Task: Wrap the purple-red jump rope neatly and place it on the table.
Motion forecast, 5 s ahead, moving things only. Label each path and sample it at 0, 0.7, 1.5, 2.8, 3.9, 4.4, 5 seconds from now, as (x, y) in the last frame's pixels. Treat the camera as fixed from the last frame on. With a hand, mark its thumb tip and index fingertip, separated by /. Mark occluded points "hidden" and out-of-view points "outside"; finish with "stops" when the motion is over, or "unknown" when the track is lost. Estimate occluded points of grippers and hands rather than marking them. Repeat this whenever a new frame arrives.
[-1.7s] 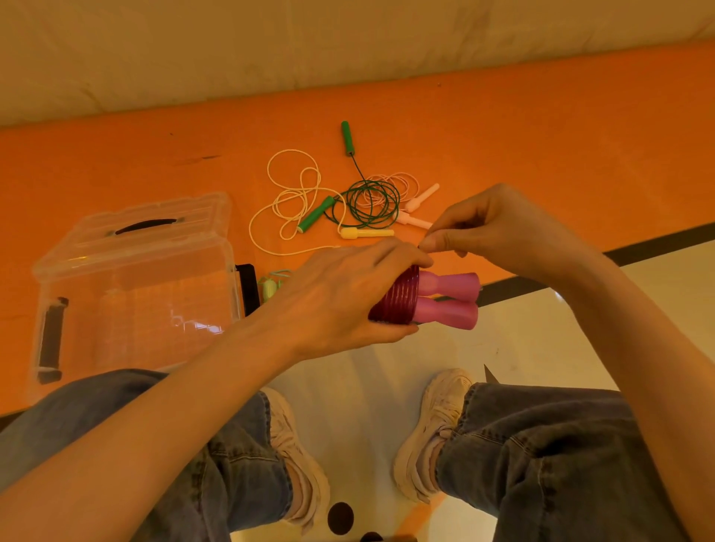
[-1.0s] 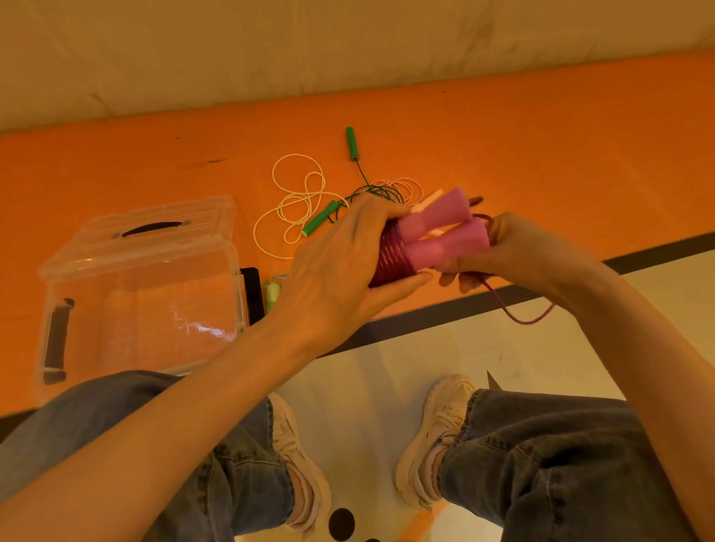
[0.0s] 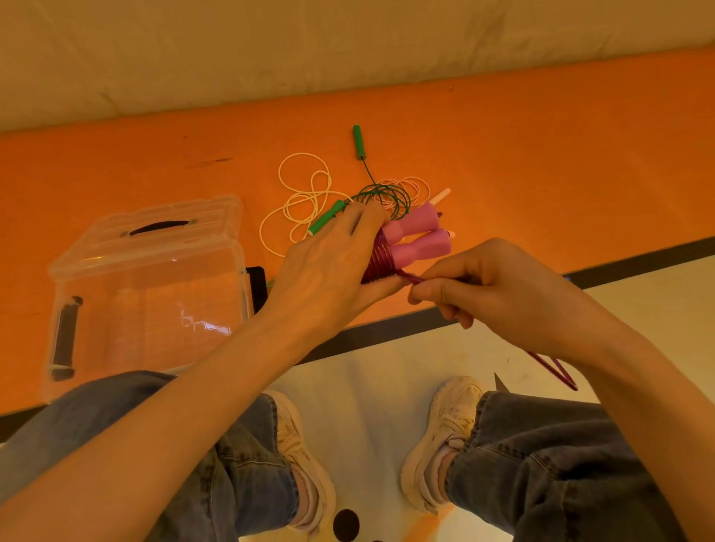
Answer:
purple-red jump rope with pink handles: (385, 253) (405, 281) (415, 278) (381, 238) (383, 237) (388, 250) (377, 235)
left hand: (415, 277)/(388, 224) (433, 307)/(411, 258) (445, 302)/(440, 236) (398, 258)/(384, 200) (412, 254)/(387, 197) (411, 264)/(399, 198) (412, 247)/(391, 188)
right hand: (411, 285)/(411, 304) (439, 227)/(432, 221) (444, 233)/(429, 235) (413, 266)/(412, 294) (417, 243)/(413, 273) (408, 259)/(406, 294) (399, 285)/(389, 210)

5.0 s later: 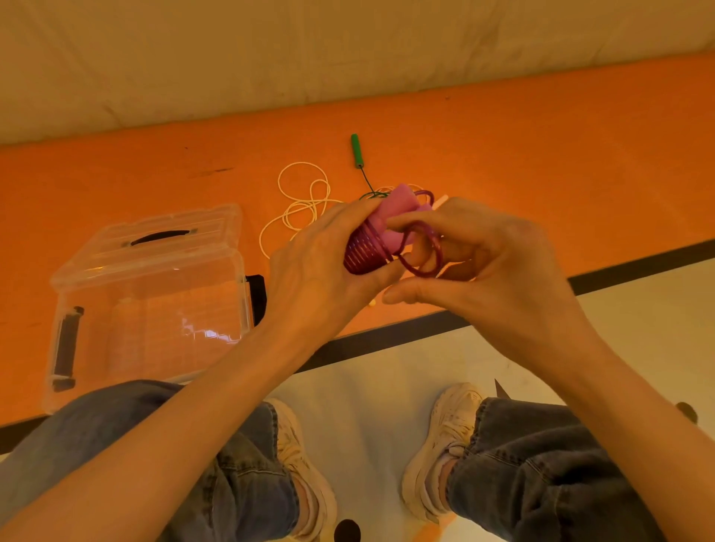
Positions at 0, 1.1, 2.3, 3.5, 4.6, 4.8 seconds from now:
purple-red jump rope with pink handles: (371, 245) (361, 228) (365, 237) (405, 307) (392, 267) (391, 266)
left hand: (407, 256)/(386, 198) (419, 241)/(394, 196) (406, 237)/(407, 184) (438, 326)/(447, 262) (437, 284)/(416, 216) (439, 281)/(417, 212)
right hand: (391, 294)/(382, 221) (442, 222)/(428, 198) (451, 236)/(426, 239) (498, 174)/(476, 187) (449, 193)/(441, 193) (477, 171)/(455, 190)

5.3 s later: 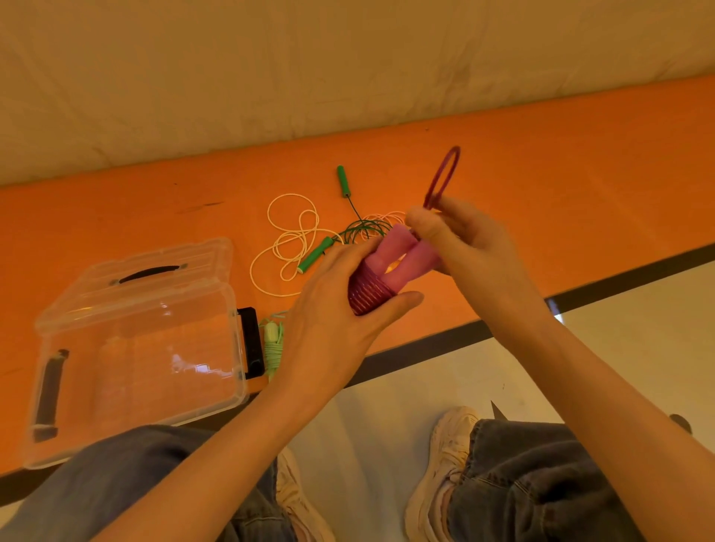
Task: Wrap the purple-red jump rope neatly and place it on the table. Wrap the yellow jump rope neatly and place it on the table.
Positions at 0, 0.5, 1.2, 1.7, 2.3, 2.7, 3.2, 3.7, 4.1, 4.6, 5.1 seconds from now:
purple-red jump rope with pink handles: (370, 287) (396, 288) (345, 322) (336, 344) (328, 347) (333, 348) (320, 345) (320, 344) (316, 329) (309, 327) (316, 343)
yellow jump rope: (294, 245) (294, 245) (294, 245) (294, 245) (294, 245) (294, 245) (294, 245) (294, 245) (294, 245) (318, 250) (332, 257)
left hand: (426, 294)/(393, 237) (423, 277)/(414, 227) (348, 304)/(338, 287) (345, 346)/(328, 318) (335, 348)/(321, 322) (334, 347)/(320, 321) (323, 351)/(311, 320) (326, 349)/(316, 319) (338, 334)/(326, 302) (344, 308)/(329, 293) (343, 287)/(343, 280)
right hand: (410, 216)/(406, 204) (418, 215)/(419, 194) (347, 277)/(348, 263) (333, 311)/(336, 304) (325, 316)/(324, 309) (331, 320)/(331, 313) (317, 318)/(314, 313) (317, 323)/(319, 307) (338, 304)/(338, 292) (354, 316)/(356, 309) (342, 296)/(340, 285)

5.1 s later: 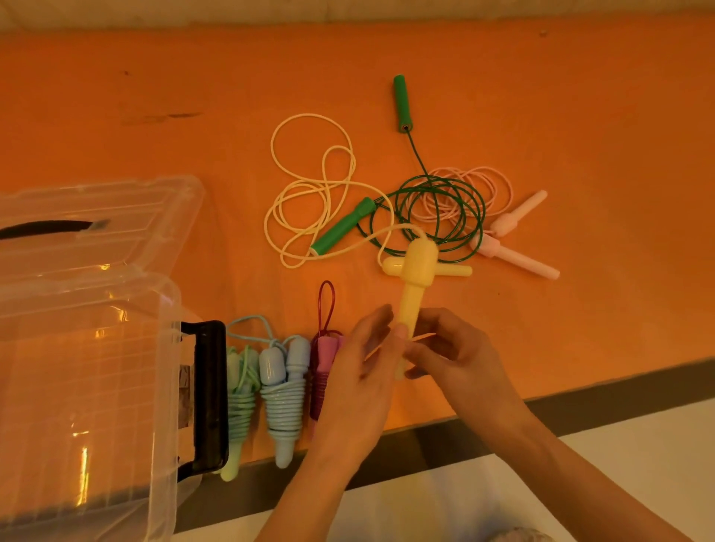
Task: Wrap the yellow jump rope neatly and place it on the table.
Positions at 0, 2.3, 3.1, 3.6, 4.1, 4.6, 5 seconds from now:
yellow jump rope: (413, 293) (403, 484) hidden hidden hidden hidden hidden
left hand: (404, 330)/(402, 306) (426, 478)/(424, 479) unknown
right hand: (399, 344)/(396, 321) outside unknown

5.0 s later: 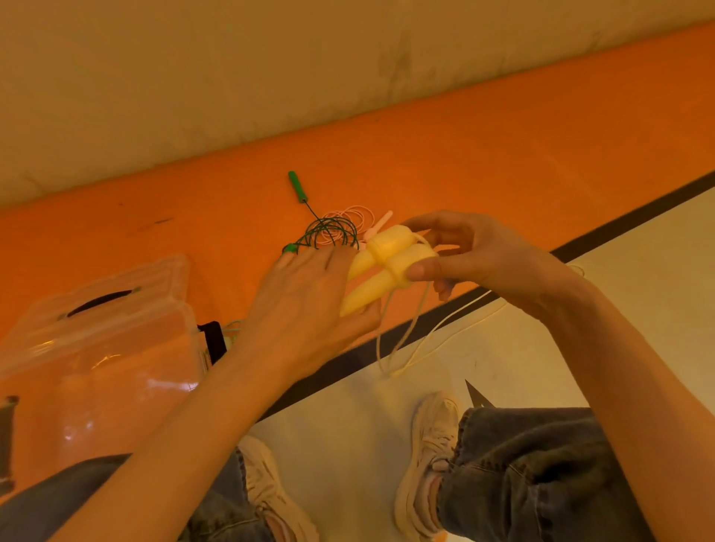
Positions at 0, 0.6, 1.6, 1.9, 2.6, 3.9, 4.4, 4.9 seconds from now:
yellow jump rope: (373, 270) (365, 260) (357, 254) (353, 256) (363, 250) (357, 260) stops
left hand: (379, 296)/(355, 270) (371, 282)/(364, 244) (367, 279)/(361, 245) (365, 284)/(362, 249) (377, 288)/(375, 247) (371, 290)/(354, 262) (366, 278)/(348, 264) (376, 281)/(351, 263)
right hand: (416, 272)/(397, 229) (397, 257)/(390, 219) (403, 238)/(390, 231) (405, 240)/(390, 229) (406, 227)/(390, 221) (407, 219)/(389, 242) (407, 220)/(384, 223) (378, 194)/(371, 227)

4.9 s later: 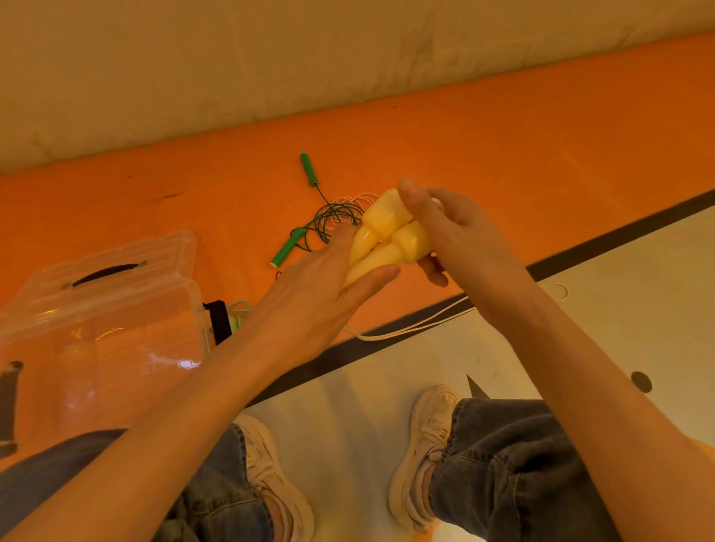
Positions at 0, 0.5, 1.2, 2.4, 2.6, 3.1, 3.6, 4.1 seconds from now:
yellow jump rope: (379, 242) (382, 240) (395, 229) (369, 217) (379, 221) (385, 247) (406, 294) (442, 331)
left hand: (398, 269)/(370, 250) (392, 279)/(371, 245) (389, 258)/(379, 241) (364, 242)/(366, 210) (361, 250)/(366, 211) (380, 294)/(369, 217) (398, 323)/(394, 241) (421, 367)/(422, 273)
right hand: (407, 179)/(394, 213) (399, 181)/(403, 216) (426, 168)/(417, 205) (380, 277)/(373, 296) (389, 266)/(380, 288) (375, 293)/(360, 308) (427, 253)/(416, 242) (399, 263)/(400, 249)

